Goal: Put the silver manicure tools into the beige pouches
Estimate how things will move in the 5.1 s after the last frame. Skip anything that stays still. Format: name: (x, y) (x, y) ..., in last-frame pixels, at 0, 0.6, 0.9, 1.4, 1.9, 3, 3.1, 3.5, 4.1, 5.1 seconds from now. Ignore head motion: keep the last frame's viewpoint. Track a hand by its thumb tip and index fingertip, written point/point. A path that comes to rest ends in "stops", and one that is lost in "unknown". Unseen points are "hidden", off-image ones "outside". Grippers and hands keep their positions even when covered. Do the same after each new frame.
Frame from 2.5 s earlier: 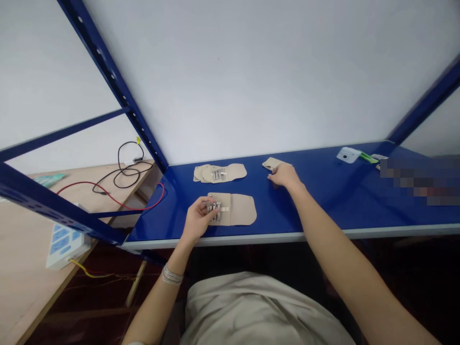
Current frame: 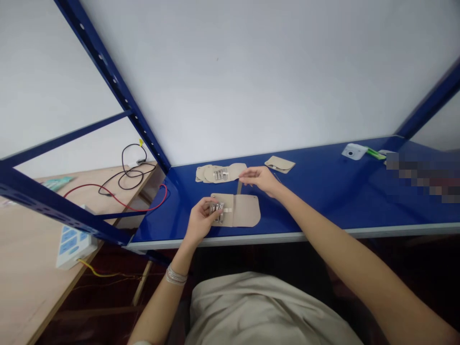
flat silver nail file: (239, 188) (230, 198) (230, 199) (229, 203) (227, 207) (226, 213) (226, 213) (226, 214) hidden hidden
thin silver manicure pick: (278, 178) (278, 178) (278, 178) (278, 178) (278, 178) (278, 178) (278, 178) (278, 178) (261, 188) (232, 203)
right hand: (240, 180)/(239, 177) (233, 187)/(235, 185) (231, 189)/(233, 186) (229, 193)/(230, 190) (228, 197)/(229, 194) (227, 203)/(228, 201) stops

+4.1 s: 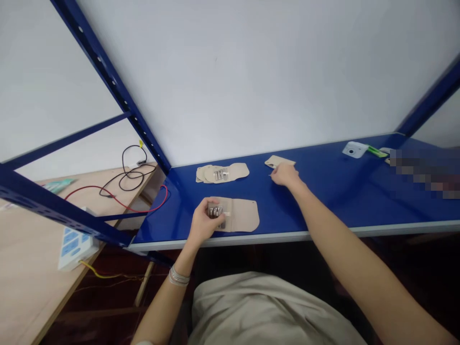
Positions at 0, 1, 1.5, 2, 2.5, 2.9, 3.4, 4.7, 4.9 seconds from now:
beige manicure pouch: (234, 215) (234, 214) (234, 214) (234, 214) (222, 207) (220, 212) (223, 219) (259, 199) (259, 201)
thin silver manicure pick: (261, 188) (232, 203) (229, 211) (229, 210) hidden hidden hidden hidden hidden
left hand: (224, 216)/(218, 205) (225, 215)/(218, 205) (224, 215)/(218, 205) (224, 214)/(216, 204) (220, 208)/(207, 197) (213, 199)/(211, 196) (221, 205)/(218, 203) (219, 162)/(216, 160) (220, 163)/(216, 158)

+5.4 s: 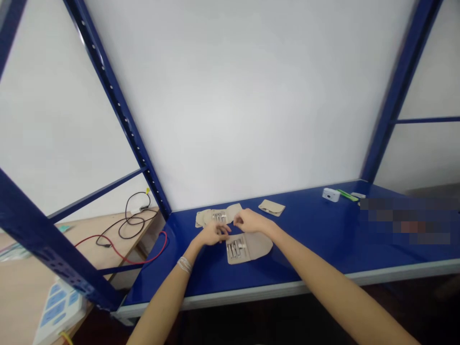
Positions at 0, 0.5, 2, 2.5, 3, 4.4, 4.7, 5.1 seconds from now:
thin silver manicure pick: (231, 223) (234, 222) (238, 228) (239, 229) hidden (238, 236) stops

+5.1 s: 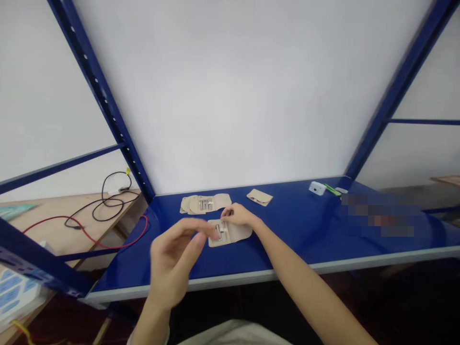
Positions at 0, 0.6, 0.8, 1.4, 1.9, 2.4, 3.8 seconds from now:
left hand: (198, 238)/(205, 234) (221, 239)/(218, 221) (222, 239)/(218, 223) stops

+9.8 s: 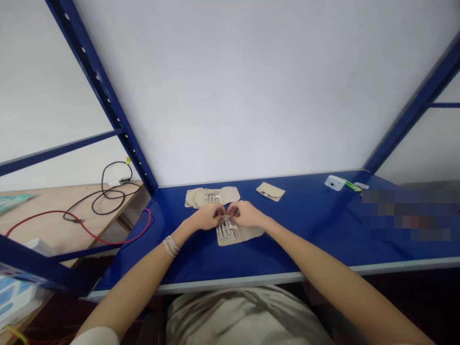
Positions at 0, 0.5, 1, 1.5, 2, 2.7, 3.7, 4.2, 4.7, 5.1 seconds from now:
thin silver manicure pick: (231, 220) (232, 220) (232, 220) (233, 215) (233, 216) (233, 217) (239, 215) (231, 203) stops
left hand: (223, 217)/(225, 216) (221, 217)/(225, 216) (221, 217)/(224, 216) (220, 218)/(224, 217) (222, 213)/(223, 214) (222, 214)/(224, 214) (228, 223)/(231, 220) (230, 214)/(230, 217) stops
right hand: (235, 219)/(228, 216) (237, 219)/(229, 215) (236, 219)/(228, 215) (240, 214)/(232, 212) (240, 216)/(233, 216) (235, 221)/(234, 219) (241, 210)/(241, 207) (232, 205)/(231, 199) (228, 205)/(230, 207) (230, 203)/(234, 204)

